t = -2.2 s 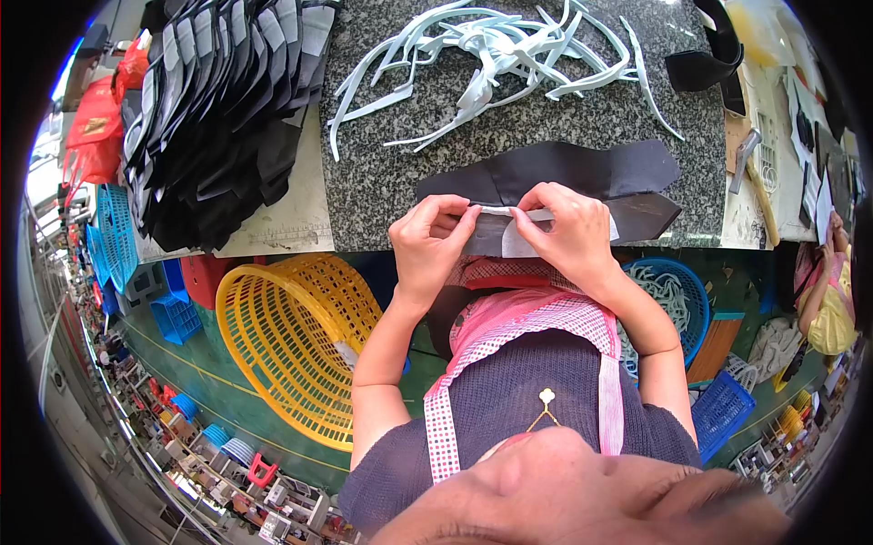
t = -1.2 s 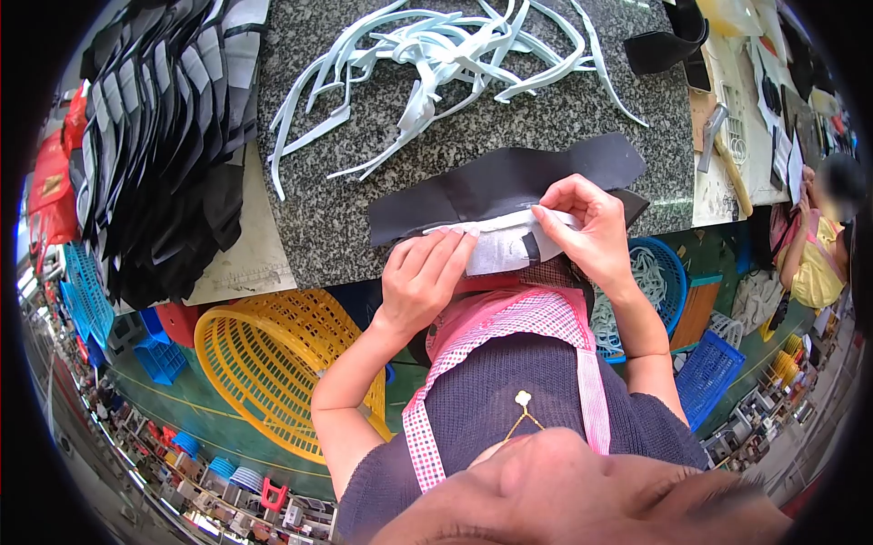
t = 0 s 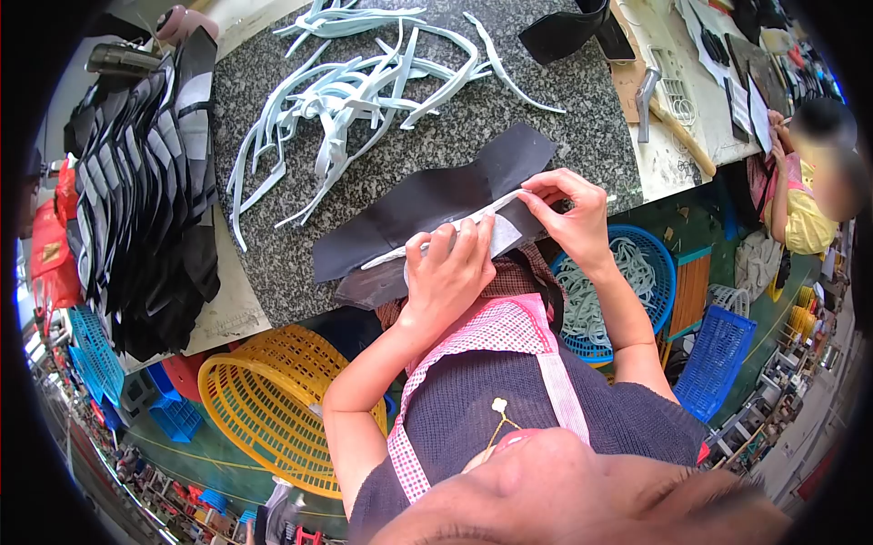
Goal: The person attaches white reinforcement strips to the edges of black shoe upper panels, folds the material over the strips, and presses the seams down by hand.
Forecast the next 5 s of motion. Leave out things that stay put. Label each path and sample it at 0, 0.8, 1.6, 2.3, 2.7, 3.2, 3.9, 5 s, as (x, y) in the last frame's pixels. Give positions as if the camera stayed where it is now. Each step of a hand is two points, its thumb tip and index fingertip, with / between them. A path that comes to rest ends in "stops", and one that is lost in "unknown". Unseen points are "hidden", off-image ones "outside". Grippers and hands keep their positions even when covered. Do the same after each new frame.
black shoe upper panel: (439, 218) (444, 216) (488, 212) (478, 216) (462, 214) (429, 223) (448, 239) (438, 242)
white reinforcement strip: (461, 223) (446, 230) (465, 242) (484, 222) (464, 219) (439, 227) (436, 260) hidden
left hand: (478, 252)/(487, 215) (490, 232)/(519, 185) (491, 237)/(531, 184) (464, 274)/(472, 249) (458, 273)/(455, 249) (441, 276)/(444, 266) (439, 285)/(456, 256) (441, 284)/(436, 265)
right hand: (524, 194)/(528, 183) (533, 182)/(533, 173) (741, 166)/(751, 147) (642, 158)/(653, 124) (764, 176)/(781, 171) (767, 168)/(780, 161) (530, 260)/(525, 249) (462, 261)/(450, 244)

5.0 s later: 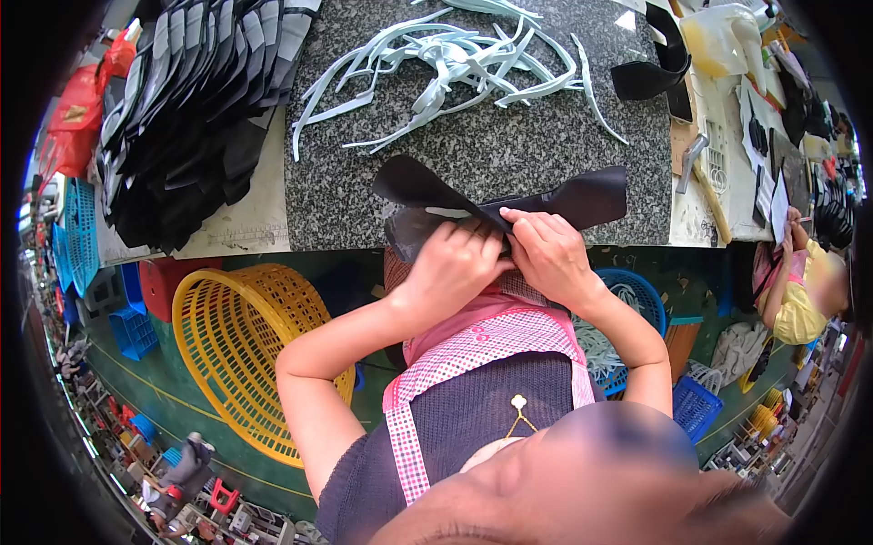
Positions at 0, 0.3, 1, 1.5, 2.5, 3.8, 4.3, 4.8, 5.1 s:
black shoe upper panel: (498, 215) (494, 219) (450, 241) (435, 241) (412, 236) (500, 218) (504, 223) (509, 225) (525, 234)
left hand: (487, 256)/(489, 236) (435, 202)/(472, 135) (413, 243)/(436, 218) (400, 244)/(420, 225) (390, 210)/(399, 200) (536, 228)/(544, 212) (529, 235)/(548, 210) (586, 226)/(580, 210) (592, 228)/(586, 213)
right hand: (514, 240)/(511, 220) (504, 247)/(494, 215) (485, 258)/(459, 220) (454, 281)/(443, 220) (415, 275)/(413, 217) (601, 205)/(615, 178) (599, 219)/(581, 202) (603, 200)/(595, 188) (603, 205)/(602, 197)

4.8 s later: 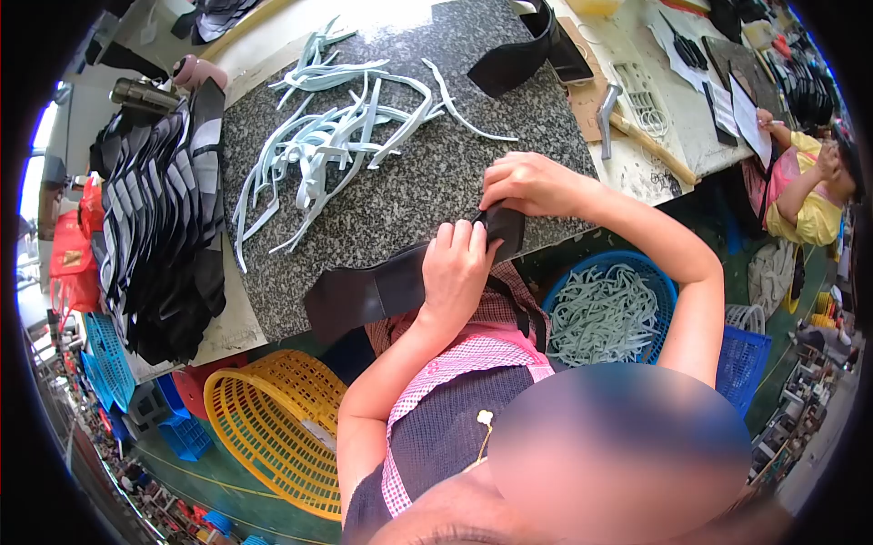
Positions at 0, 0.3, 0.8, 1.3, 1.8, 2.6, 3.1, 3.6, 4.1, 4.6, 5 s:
black shoe upper panel: (412, 272) (422, 277) (419, 282) (479, 232) hidden hidden hidden (469, 237) (471, 239) (480, 233) (404, 296)
left hand: (493, 243)/(478, 231) (499, 243)/(485, 231) (480, 264)/(490, 216) (470, 267)/(480, 211) unknown
right hand: (501, 210)/(486, 203) (505, 215)/(497, 208) (504, 199)/(510, 196) (706, 95)/(719, 96) (724, 97)/(732, 113) (711, 92)/(720, 98) (714, 95)/(714, 99) (718, 98)/(716, 101) (745, 124)/(759, 130) (693, 102)/(702, 75) (500, 279)/(479, 239)

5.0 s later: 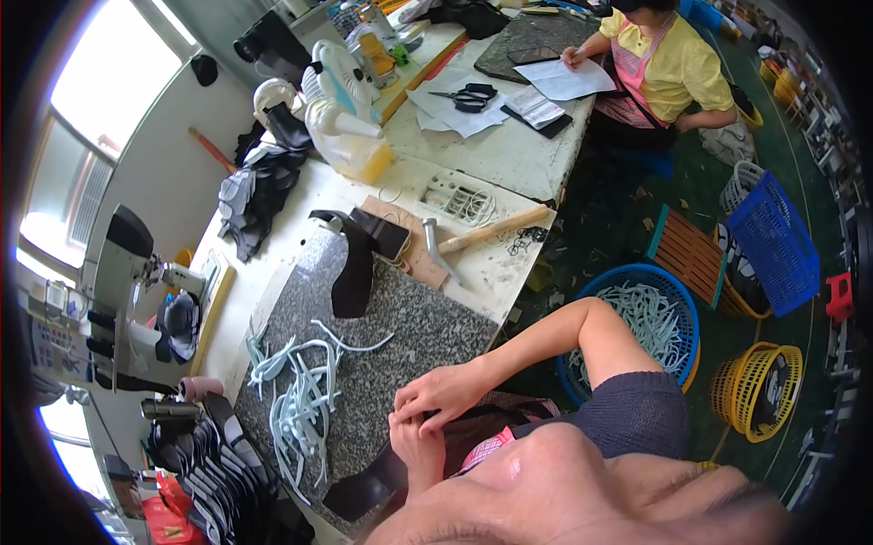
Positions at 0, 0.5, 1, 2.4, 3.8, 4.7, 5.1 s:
black shoe upper panel: (382, 477) (386, 456) (384, 467) (382, 460) (329, 255) (328, 304) (328, 304)
black shoe upper panel: hidden hidden hidden hidden hidden (189, 480) (167, 465)
left hand: (431, 413)/(416, 396) (416, 459)/(399, 449) (408, 478)/(381, 456) (408, 477)/(397, 462) outside/(256, 543) (188, 468)/(197, 487) (207, 481)/(182, 495)
right hand: (427, 437)/(398, 423) (431, 452)/(399, 427) (413, 464)/(383, 448) (421, 464)/(403, 456) (335, 223)/(326, 223) (378, 313)/(358, 300) (332, 334)/(344, 324)

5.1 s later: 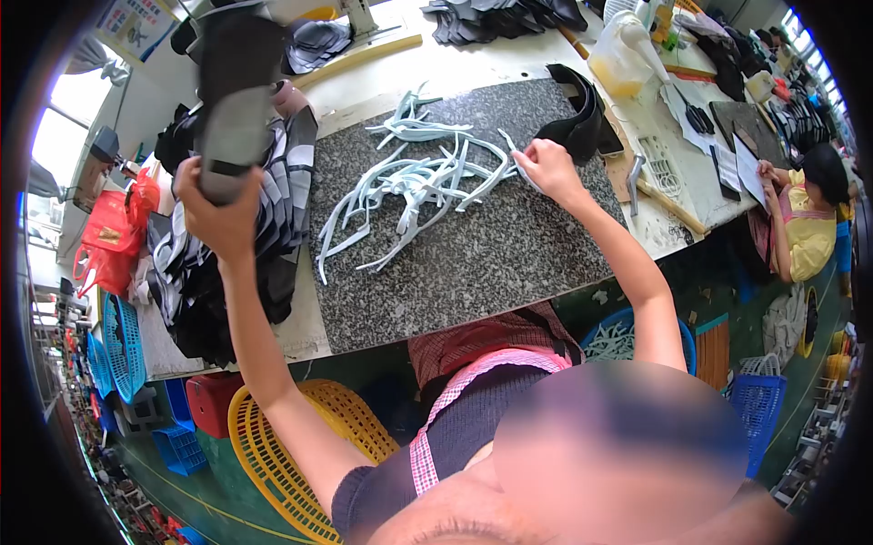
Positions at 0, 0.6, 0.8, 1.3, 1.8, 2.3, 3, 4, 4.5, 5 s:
black shoe upper panel: (235, 109) (513, 297) (510, 288) (517, 290) (517, 290) (517, 290) (517, 290) (517, 290) (480, 293) (492, 286)
white reinforcement strip: (522, 163) (528, 266) (526, 297) (521, 260) (504, 223) (480, 217) (500, 200) (498, 284) (476, 294) (480, 291)
left hand: (257, 170)/(205, 162) (537, 323)/(521, 274) (508, 308)/(501, 294) (483, 301)/(456, 268) (460, 220)/(502, 215) (493, 214)/(488, 208) (498, 204)/(503, 194) (467, 293)/(463, 279) (453, 292)/(441, 283) (464, 311)/(467, 302)
right hand: (518, 155)/(530, 158) (539, 274)/(541, 268) (538, 314)/(532, 303) (526, 281)/(514, 271) (529, 241)/(529, 237) (516, 210)/(503, 171) (488, 210)/(479, 197) (505, 286)/(503, 277) (480, 293)/(484, 289) (480, 290)/(478, 278)

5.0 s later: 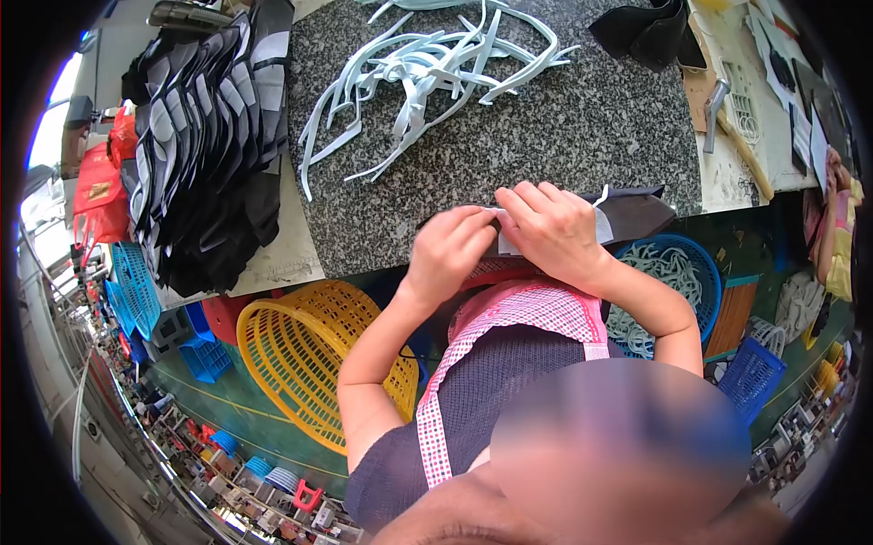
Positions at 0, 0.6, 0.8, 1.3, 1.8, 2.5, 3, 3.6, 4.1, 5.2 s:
black shoe upper panel: (525, 228) (540, 223) (544, 221) (564, 224) (568, 222) (574, 224) (575, 223) (585, 225) (579, 224) (604, 267)
white reinforcement strip: (507, 214) (541, 211) (543, 208) (561, 209) (562, 209) (566, 210) (563, 208) (565, 213) (560, 209) (585, 245)
left hand: (484, 241)/(488, 230) (486, 240)/(488, 230) (490, 242)/(499, 221) (572, 247)/(571, 210) (570, 246)/(583, 212) (574, 242)/(600, 202) (588, 234)/(617, 197) (593, 239)/(610, 199) (561, 256)/(572, 230) (545, 282)/(577, 263)
right hand: (506, 215)/(506, 201) (570, 211)/(572, 195) (570, 203)/(575, 188) (601, 216)/(607, 196) (613, 206)/(616, 194) (637, 200)/(638, 188) (632, 189)/(635, 179) (622, 212)/(621, 188) (611, 235)/(606, 198) (620, 187)/(587, 212)

